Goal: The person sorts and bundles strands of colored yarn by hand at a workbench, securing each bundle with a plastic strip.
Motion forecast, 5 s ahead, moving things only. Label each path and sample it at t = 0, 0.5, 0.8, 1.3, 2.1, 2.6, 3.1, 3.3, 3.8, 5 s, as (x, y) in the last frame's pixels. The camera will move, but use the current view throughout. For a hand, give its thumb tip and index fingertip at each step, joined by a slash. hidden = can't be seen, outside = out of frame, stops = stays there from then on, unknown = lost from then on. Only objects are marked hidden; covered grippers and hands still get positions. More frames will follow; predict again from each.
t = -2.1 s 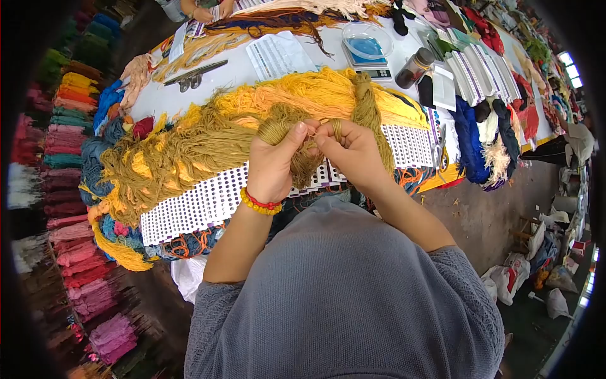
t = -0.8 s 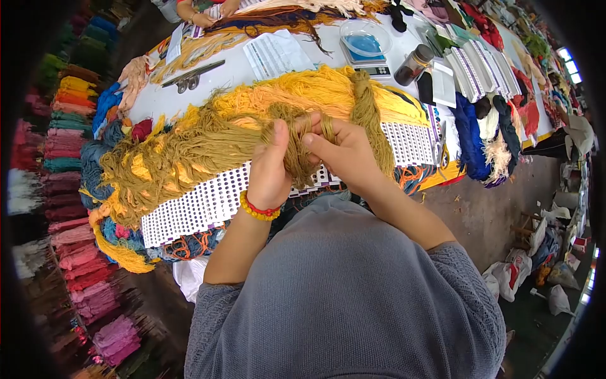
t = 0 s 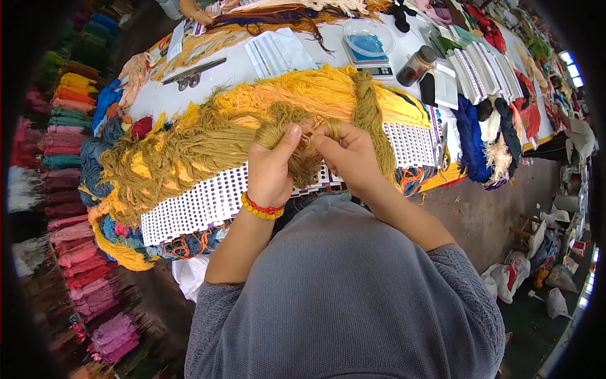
loose olive-green yarn hank: (232, 144) (233, 144) (236, 144) (181, 166) (254, 139) (256, 141) (259, 139) (256, 139) (261, 132) (213, 135)
thin bunch of olive yarn strands: hidden hidden (336, 132) (411, 115) (382, 117) (380, 119) (379, 120) (383, 120) (384, 120) (309, 129)
left hand: (295, 127)/(305, 126) (298, 130)/(308, 130) (244, 134)/(250, 142) (135, 188)/(135, 189) (325, 131)/(328, 137) (331, 134)/(334, 135) (334, 132)/(333, 136) (319, 133)/(315, 137) (327, 126)/(326, 131) (208, 125)/(216, 129)
right hand: (315, 138)/(313, 140) (313, 140)/(309, 139) (357, 123)/(360, 124) (481, 106)/(480, 107) (343, 127)/(344, 128) (346, 134)/(345, 131) (342, 131)/(344, 126) (343, 136)/(346, 130) (344, 135)/(347, 130) (333, 136)/(337, 126)

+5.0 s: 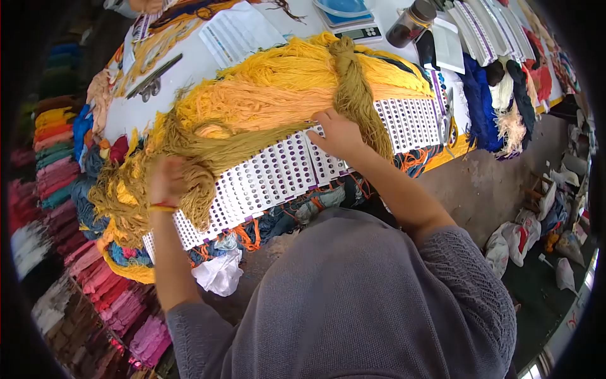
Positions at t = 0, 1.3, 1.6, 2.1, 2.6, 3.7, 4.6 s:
loose olive-green yarn hank: (175, 166) (189, 209) (193, 207) (195, 213) (198, 212) (196, 208) (197, 207)
left hand: (166, 157)/(176, 158) (262, 183)/(275, 169) (280, 197)/(279, 170) (277, 205)/(283, 171) (288, 210)/(278, 166) (249, 186)/(293, 177) (277, 206)/(278, 178)
right hand: (310, 135)/(314, 121) (292, 195)/(292, 197) (298, 198)/(298, 196) (301, 212)/(298, 206) (302, 210)/(301, 211) (287, 205)/(284, 202) (294, 201)/(295, 203)

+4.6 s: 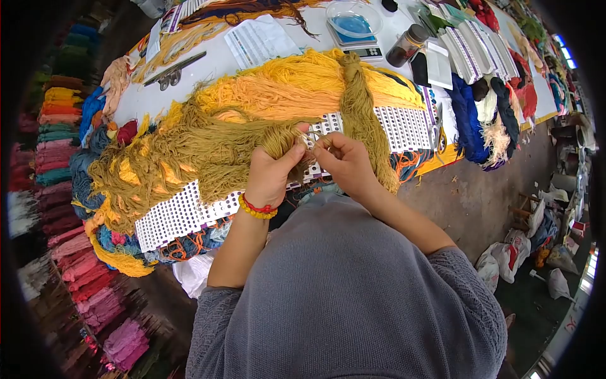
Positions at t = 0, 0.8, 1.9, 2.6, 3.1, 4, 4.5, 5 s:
left hand: (304, 146)/(305, 128) (288, 134)/(315, 133) (289, 136)/(302, 142) (294, 139)/(301, 144) (293, 140)/(299, 142) (264, 130)/(307, 125) (270, 131)/(306, 129) (300, 145)/(301, 140)
right hand: (315, 150)/(315, 154) (303, 153)/(301, 152) (309, 149)/(308, 155) (311, 149)/(306, 155) (314, 145)/(310, 155) (309, 141)/(301, 144) (305, 146)/(303, 150) (307, 147)/(310, 154)

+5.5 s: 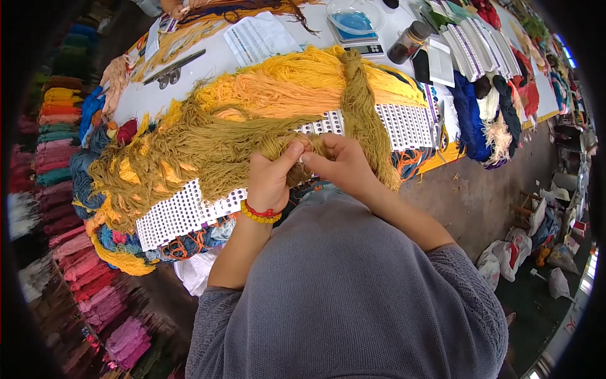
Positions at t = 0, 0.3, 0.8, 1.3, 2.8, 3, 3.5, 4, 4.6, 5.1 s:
loose olive-green yarn hank: (227, 145) (229, 145) (197, 157) (169, 151) (249, 125) (248, 126) (251, 120) (252, 119) (232, 129) (207, 116)
thin bunch of olive yarn strands: hidden (312, 136) (388, 103) (463, 114) (385, 98) (383, 101) (383, 100) (383, 97) (310, 116) hidden
knotted olive-green yarn skein: (360, 106) (360, 106) (360, 106) (360, 106) (360, 106) (360, 106) (360, 106) (360, 106) (360, 106) (371, 75)
left hand: (297, 143)/(302, 140) (283, 143)/(291, 142) (149, 165)/(152, 166) (118, 149)/(126, 143) (325, 111)/(321, 114) (316, 115)/(312, 115) (325, 109)/(326, 115) (326, 103)/(334, 107) (245, 124)/(241, 128) (238, 105)/(246, 115)
right hand: (308, 154)/(307, 156) (328, 138)/(335, 137) (448, 89)/(447, 92) (508, 87)/(506, 84) (340, 113)/(344, 108) (341, 115)/(344, 109) (342, 115)/(345, 109) (337, 117)/(340, 111) (333, 122)/(337, 109) (352, 76)/(364, 70)

